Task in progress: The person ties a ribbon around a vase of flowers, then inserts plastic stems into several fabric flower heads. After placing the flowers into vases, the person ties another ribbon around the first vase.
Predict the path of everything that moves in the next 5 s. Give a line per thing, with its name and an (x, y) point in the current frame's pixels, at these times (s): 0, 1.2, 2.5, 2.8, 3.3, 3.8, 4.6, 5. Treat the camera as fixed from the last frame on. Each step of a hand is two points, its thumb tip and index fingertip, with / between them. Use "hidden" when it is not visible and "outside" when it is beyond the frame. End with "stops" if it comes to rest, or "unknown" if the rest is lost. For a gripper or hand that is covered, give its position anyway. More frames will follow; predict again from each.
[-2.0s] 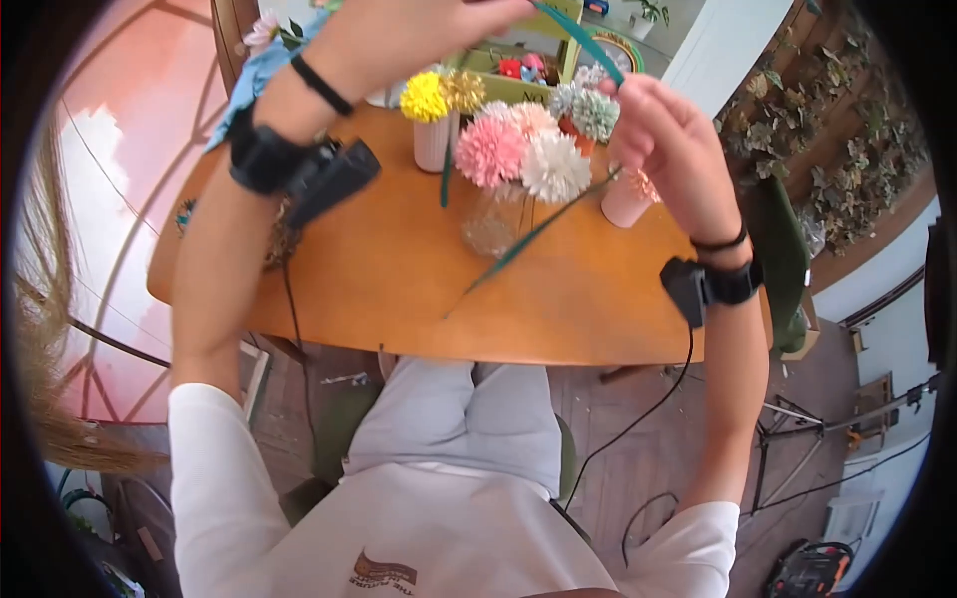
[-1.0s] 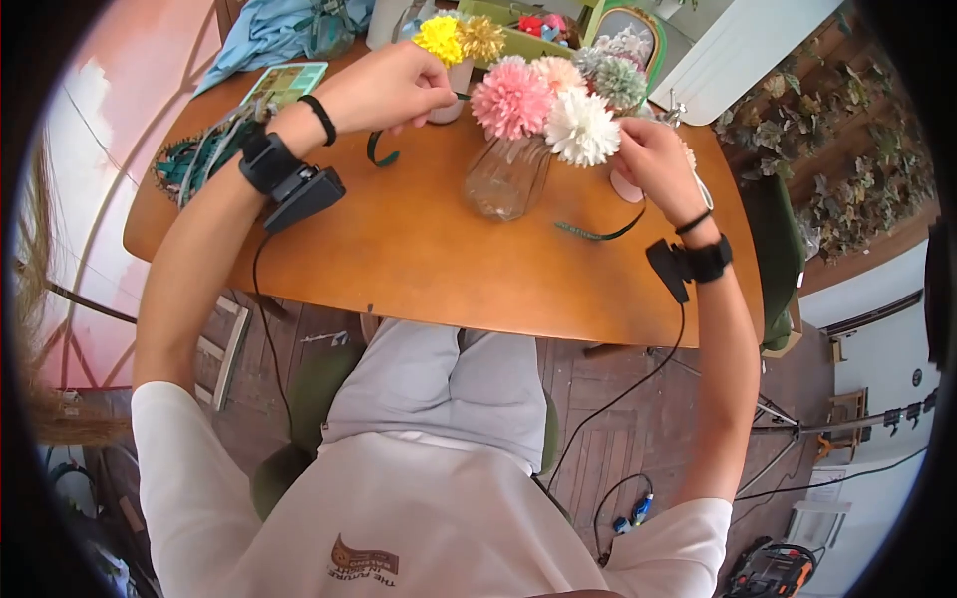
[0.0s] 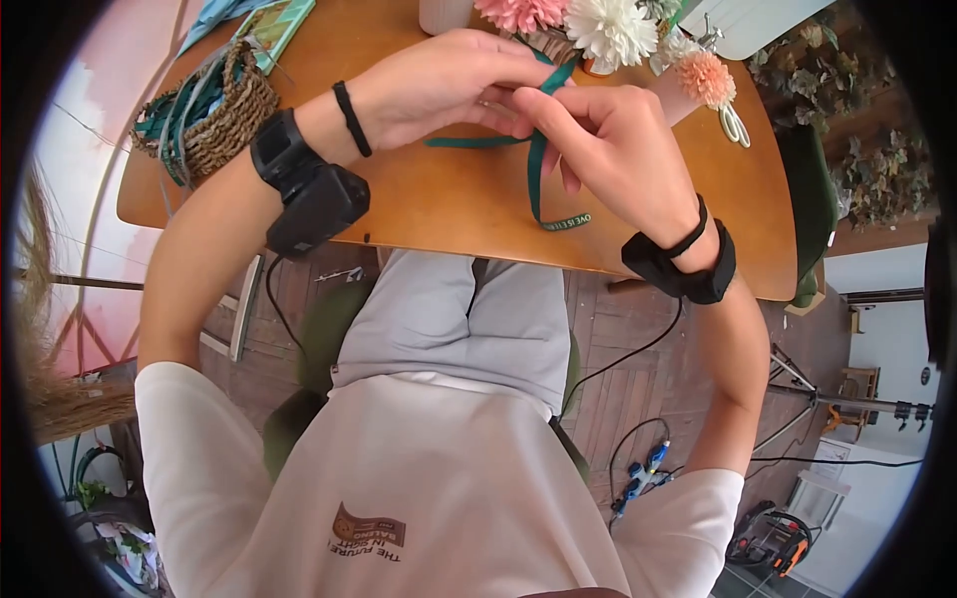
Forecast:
green printed ribbon: (547, 90) (531, 85) (522, 94) (520, 75) (541, 69) (550, 58) (565, 62) (559, 61)
left hand: (548, 67)/(557, 97) (521, 49)/(532, 61) (507, 65)/(497, 82) (502, 55)/(494, 77) (526, 40)/(495, 65) (530, 38)/(503, 63) (507, 35)/(511, 55) (524, 45)/(519, 68)
right hand: (531, 104)/(544, 146) (540, 134)/(548, 164) (562, 116)/(532, 90) (571, 96)/(532, 67) (542, 131)/(527, 115) (555, 99)/(519, 76) (618, 87)/(596, 115) (598, 72)/(580, 86)

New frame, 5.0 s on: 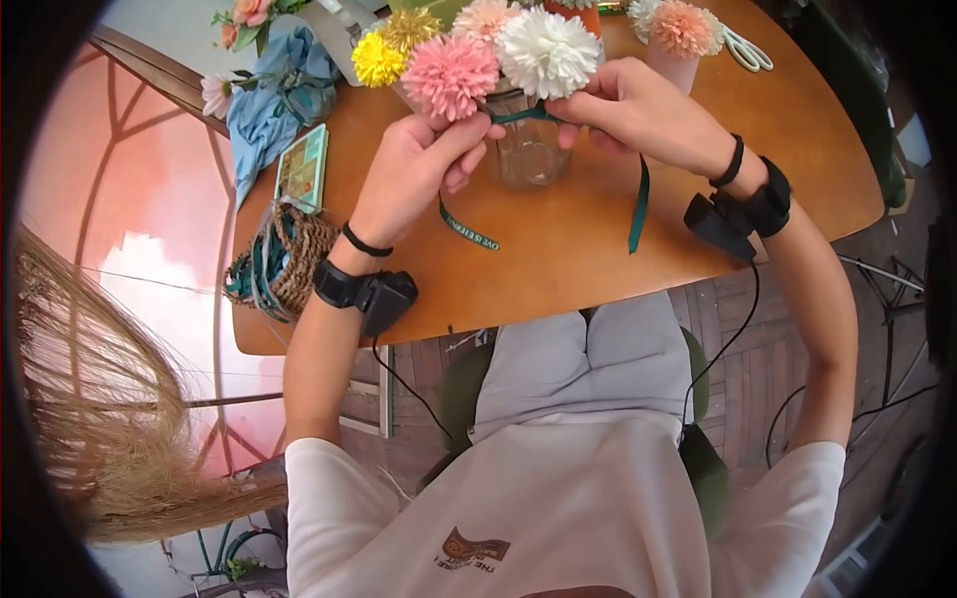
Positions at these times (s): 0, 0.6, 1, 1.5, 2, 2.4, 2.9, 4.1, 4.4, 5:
green printed ribbon: (523, 115) (512, 112) (513, 112) (516, 107) (513, 104) (513, 101) (506, 100) (515, 93) (509, 103) (513, 106)
left hand: (483, 121)/(497, 139) (486, 125)/(502, 123) (489, 121)/(496, 112) (485, 120)/(488, 117) (478, 120)/(482, 111) (483, 115)/(488, 108) (463, 115)/(454, 90) (464, 125)/(469, 116) (496, 145)/(505, 143) (502, 130)/(507, 144)
right hand: (559, 106)/(559, 123) (539, 111)/(561, 100) (533, 115)/(553, 111) (544, 103)/(550, 109) (547, 100)/(544, 106) (546, 98)/(547, 103) (550, 92)/(559, 83) (565, 83)/(560, 88) (547, 107)/(536, 126) (516, 112)/(536, 133)

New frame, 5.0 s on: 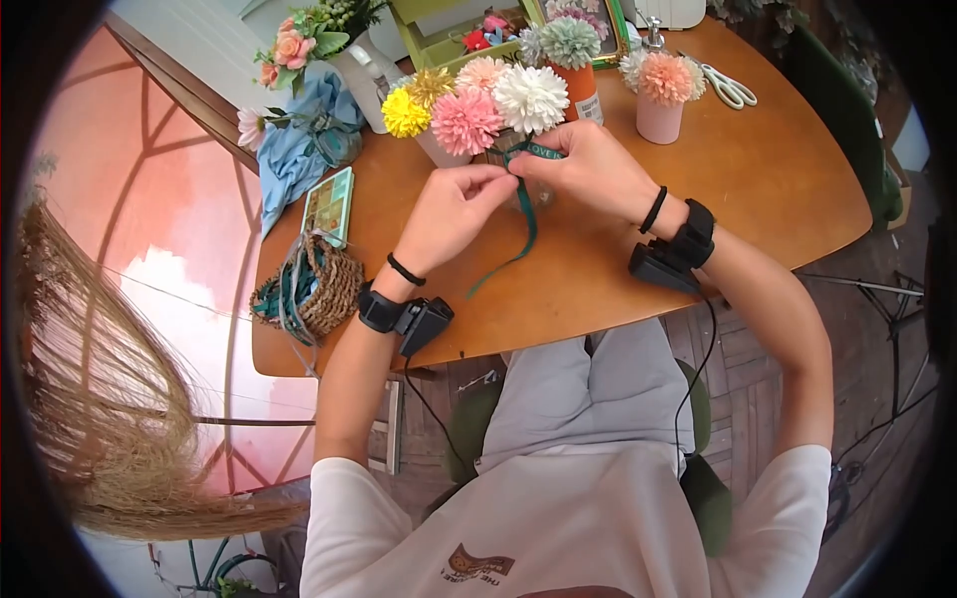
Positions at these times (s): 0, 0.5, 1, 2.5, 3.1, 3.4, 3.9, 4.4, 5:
left hand: (510, 180)/(514, 191) (502, 154)/(511, 176) (504, 153)/(521, 166) (494, 161)/(501, 165) (499, 162)/(502, 166) (488, 170)/(491, 170) (463, 195)/(468, 180) (440, 156)/(448, 152) (470, 171)/(457, 171)
right hand: (521, 164)/(538, 181) (520, 163)/(541, 181) (529, 144)/(528, 166) (555, 145)/(538, 172) (542, 173)/(512, 174) (544, 169)/(517, 160) (536, 173)/(511, 154) (532, 188)/(509, 155) (534, 189)/(511, 153)

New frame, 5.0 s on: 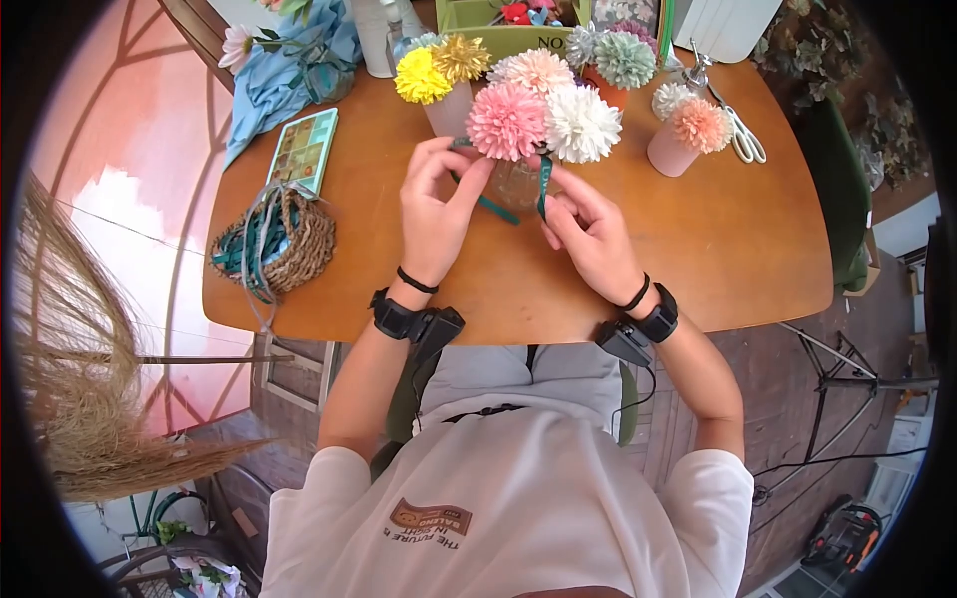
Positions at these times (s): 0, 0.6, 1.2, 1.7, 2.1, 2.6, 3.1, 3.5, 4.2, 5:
left hand: (483, 166)/(467, 160) (479, 165)/(479, 151) (495, 203)/(495, 192) (477, 146)/(490, 145) (506, 170)/(511, 166) (514, 181)/(520, 173) (528, 175)/(522, 187) (523, 173)/(510, 183) (526, 176)/(524, 190) (492, 153)/(495, 137)
right hand: (547, 207)/(532, 159) (547, 207)/(532, 160) (545, 207)/(533, 164) (546, 208)/(535, 165) (545, 207)/(535, 165) (549, 187)/(544, 165) (544, 184)/(540, 167) (542, 178)/(539, 163) (540, 175)/(545, 160) (579, 168)/(586, 158)

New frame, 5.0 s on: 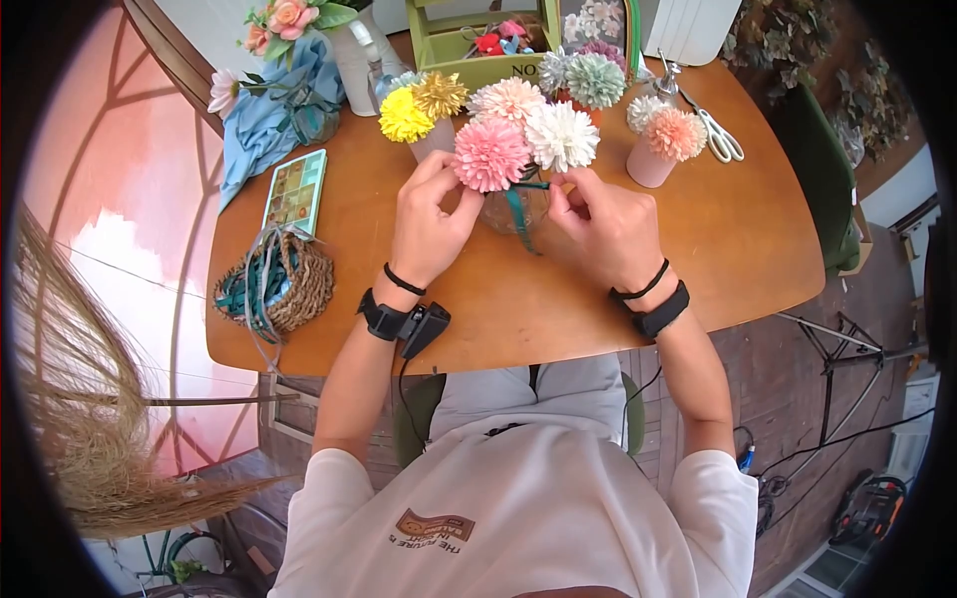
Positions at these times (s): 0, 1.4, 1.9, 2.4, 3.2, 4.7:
left hand: (477, 186)/(478, 170) (455, 185)/(476, 195) (480, 202)/(489, 207) (476, 201)/(483, 206) (478, 206)/(476, 218) (500, 211)/(478, 185)
right hand: (560, 192)/(565, 182) (537, 226)/(547, 203) (539, 211)/(543, 198) (547, 189)/(543, 193) (548, 178)/(542, 176) (546, 188)/(553, 191)

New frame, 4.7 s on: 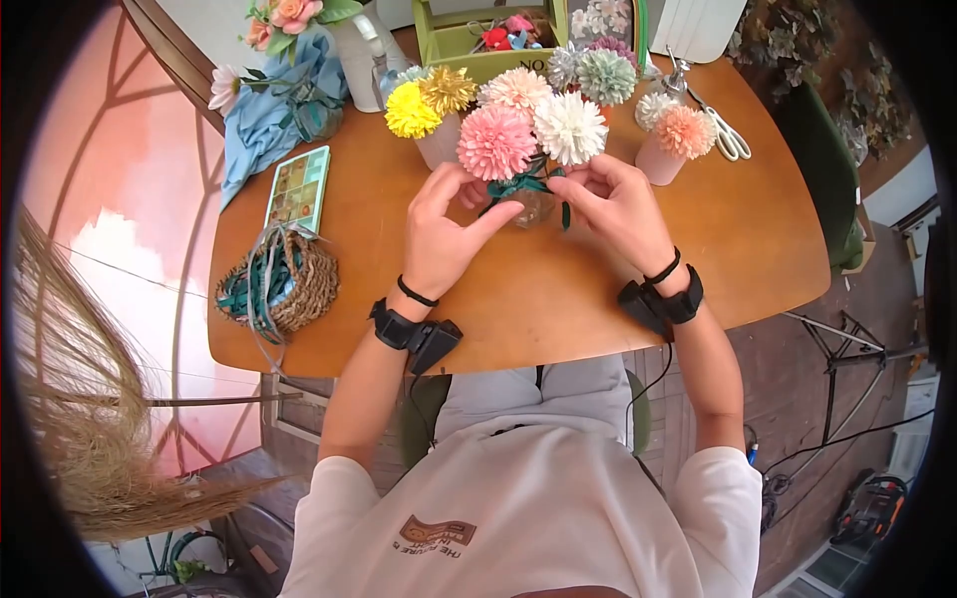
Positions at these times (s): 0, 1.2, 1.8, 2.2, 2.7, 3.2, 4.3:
left hand: (511, 208)/(488, 182) (487, 181)/(483, 164) (481, 182)/(479, 158) (479, 183)/(479, 158) (474, 184)/(480, 165) (453, 178)/(468, 166) (481, 199)/(485, 172)
right hand: (557, 185)/(564, 188) (560, 172)/(556, 162) (566, 172)/(559, 158) (569, 172)/(561, 152) (552, 187)/(554, 152) (563, 180)/(559, 155) (576, 199)/(556, 161)

